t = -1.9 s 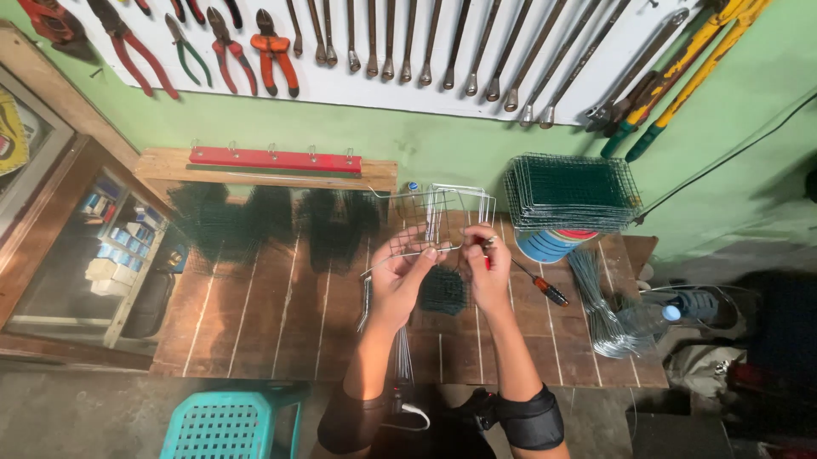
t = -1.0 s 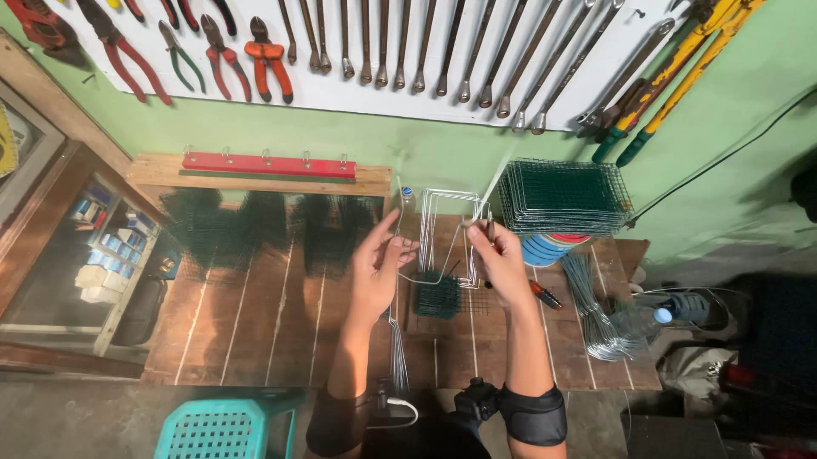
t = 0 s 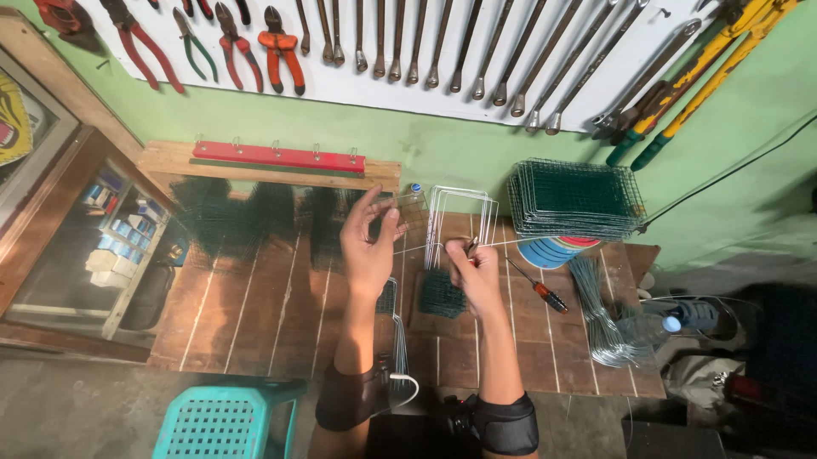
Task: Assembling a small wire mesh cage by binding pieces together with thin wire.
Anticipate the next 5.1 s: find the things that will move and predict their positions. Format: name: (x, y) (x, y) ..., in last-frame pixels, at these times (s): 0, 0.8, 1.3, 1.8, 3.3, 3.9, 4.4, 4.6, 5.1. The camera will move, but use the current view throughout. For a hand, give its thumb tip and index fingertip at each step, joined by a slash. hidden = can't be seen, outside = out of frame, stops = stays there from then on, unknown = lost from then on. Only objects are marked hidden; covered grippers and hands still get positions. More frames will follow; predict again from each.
small wire mesh panel: (401, 219) (410, 219) (429, 204) (436, 210) (426, 211) (421, 212) (417, 214) (418, 214) (424, 219)
long bent silver wire: (440, 244) (445, 245) (460, 236) (464, 242) (450, 241) (452, 242) (448, 244) (450, 245) (455, 247)
small red-handled pliers: (468, 252) (474, 258) (483, 258) (487, 263) (475, 263) (475, 263) (470, 259) (469, 262) (474, 265)
left hand: (394, 213)/(379, 186) (409, 224)/(404, 198) (440, 237)/(398, 202) (455, 242)/(443, 212) (442, 239)/(424, 207) (440, 239)/(417, 212) (438, 241)/(420, 214) (439, 241)/(424, 217) (447, 244)/(445, 229)
right hand: (449, 247)/(446, 251) (469, 245)/(455, 257) (483, 241)/(466, 243) (484, 244)/(472, 258) (469, 249)/(453, 249) (450, 250)/(450, 245) (448, 247)/(451, 243) (449, 247)/(458, 237) (456, 247)/(459, 248)

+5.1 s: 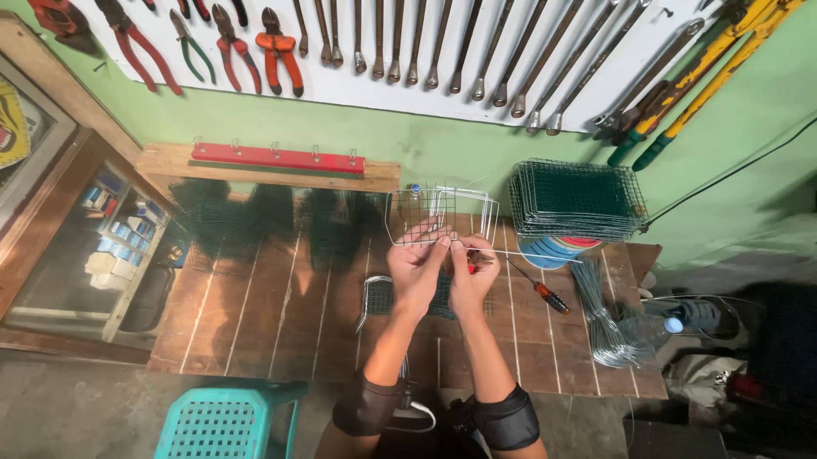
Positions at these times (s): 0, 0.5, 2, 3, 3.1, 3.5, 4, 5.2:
long bent silver wire: (454, 244) (456, 242) (442, 228) (453, 243) stops
small red-handled pliers: (474, 261) (481, 251) (445, 256) (475, 237) (472, 238) (477, 237) (472, 245) (476, 253)
right hand: (455, 244)/(458, 245) (463, 239)/(465, 248) (451, 239)/(444, 267) (460, 243)/(468, 236) (457, 244)/(464, 239) (459, 248)/(470, 232) (456, 246)/(466, 249) (455, 258)/(463, 246)

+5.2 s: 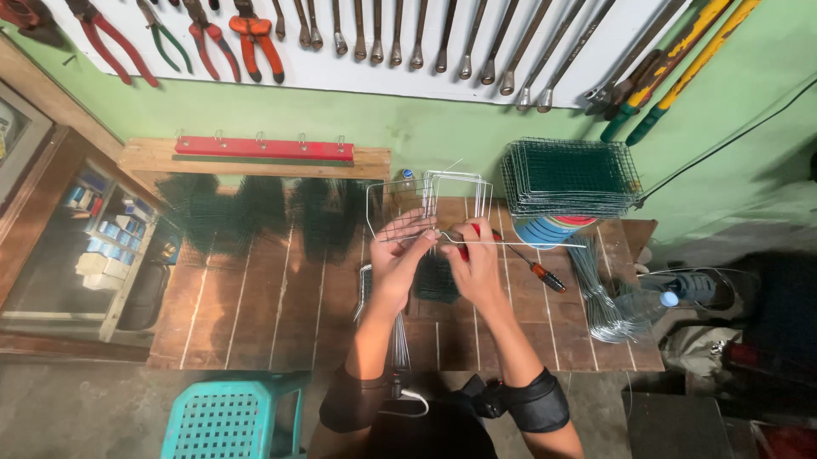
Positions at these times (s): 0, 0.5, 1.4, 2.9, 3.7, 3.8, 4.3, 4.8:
small wire mesh panel: (402, 214) (415, 221) (420, 216) (426, 207) (470, 195) (478, 197) (479, 199) (484, 209)
long bent silver wire: (443, 235) (450, 249) (454, 248) (457, 235) (503, 228) (510, 230) (510, 232) (518, 231)
small red-handled pliers: (466, 238) (468, 230) (474, 236) (475, 250) (522, 246) (529, 248) (531, 251) (546, 248)
left hand: (431, 235)/(424, 210) (436, 242)/(432, 215) (444, 247)/(445, 234) (451, 228)/(437, 205) (475, 224)/(461, 200) (478, 231)/(452, 192) (482, 239)/(473, 206) (469, 240)/(472, 216)
right hand: (445, 244)/(453, 232) (454, 255)/(467, 232) (454, 246)/(472, 240) (468, 242)/(463, 251) (513, 235)/(507, 241) (522, 235)/(516, 241) (524, 240)/(516, 245) (538, 234)/(530, 242)

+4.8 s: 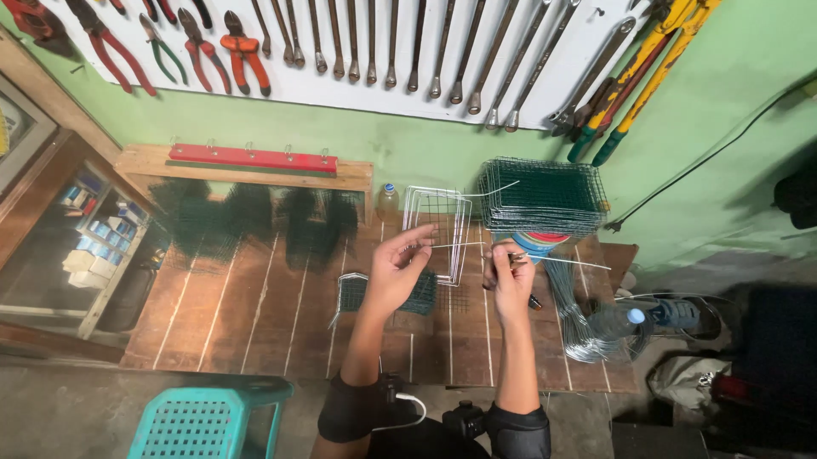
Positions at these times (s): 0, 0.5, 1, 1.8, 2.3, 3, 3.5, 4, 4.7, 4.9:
small wire mesh panel: (444, 221) (460, 233) (468, 242) (471, 239) (469, 233) (478, 238) (477, 239) (475, 236) (449, 225) (452, 221)
long bent silver wire: (477, 244) (489, 252) (497, 258) (501, 260) (499, 253) (507, 260) (506, 257) (504, 250) (487, 245) (488, 244)
small red-handled pliers: (507, 263) (470, 270) (472, 261) (471, 266) (471, 264) (477, 266) (474, 267) (473, 265) (500, 265) (505, 265)
left hand: (428, 250)/(433, 227) (440, 259)/(447, 236) (445, 262)/(455, 246) (451, 267)/(456, 244) (455, 266)/(458, 239) (461, 270)/(466, 244) (460, 266)/(463, 246) (458, 261)/(464, 241) (443, 256)/(442, 234) (443, 251)/(443, 228)
right hand: (499, 248)/(492, 256) (456, 274)/(465, 261) (453, 270)/(464, 251) (451, 272)/(463, 266) (460, 264)/(459, 256) (464, 270)/(466, 256) (464, 266)/(459, 258) (463, 262)/(456, 261) (484, 261)/(489, 250) (508, 247)/(502, 250)

